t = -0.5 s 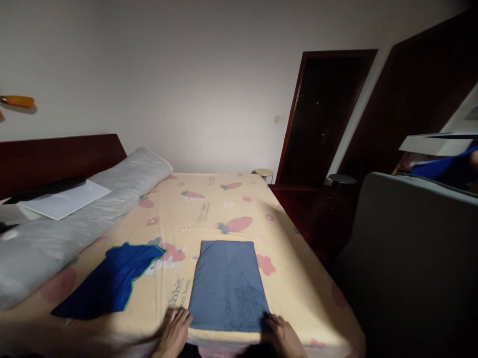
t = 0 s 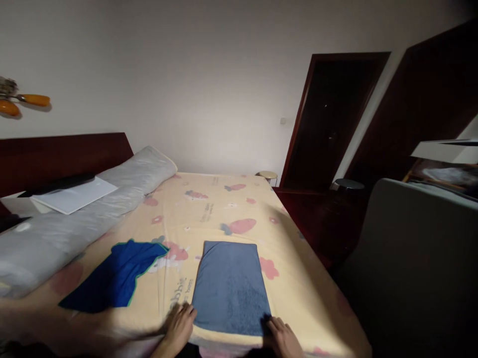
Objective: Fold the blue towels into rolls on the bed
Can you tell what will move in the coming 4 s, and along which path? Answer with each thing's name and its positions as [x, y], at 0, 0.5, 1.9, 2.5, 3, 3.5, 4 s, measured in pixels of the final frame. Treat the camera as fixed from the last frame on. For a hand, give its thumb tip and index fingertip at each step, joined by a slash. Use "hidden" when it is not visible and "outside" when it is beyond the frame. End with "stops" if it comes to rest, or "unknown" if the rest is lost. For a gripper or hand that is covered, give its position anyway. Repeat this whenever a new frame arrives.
left hand: [185, 323]/[195, 321] [185, 319]/[191, 317] [187, 322]/[191, 320] [186, 322]/[192, 319] [192, 327]/[202, 315] [194, 325]/[205, 322] [189, 314]/[193, 313]
right hand: [273, 339]/[263, 327] [271, 327]/[268, 331] [252, 339]/[239, 318] [218, 335]/[211, 322] [270, 344]/[260, 324] [275, 333]/[263, 320] [273, 326]/[268, 325]

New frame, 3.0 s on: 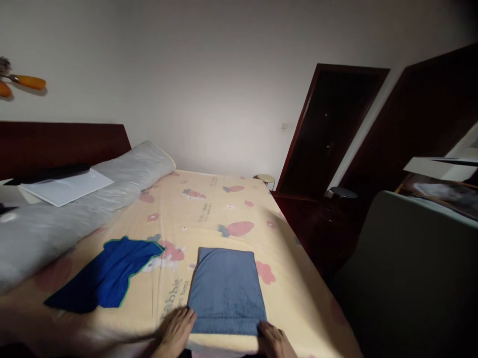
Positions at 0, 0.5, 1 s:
left hand: [186, 329]/[197, 317] [188, 327]/[199, 324] [184, 316]/[188, 314]
right hand: [265, 349]/[255, 328] [270, 338]/[258, 324] [268, 331]/[263, 329]

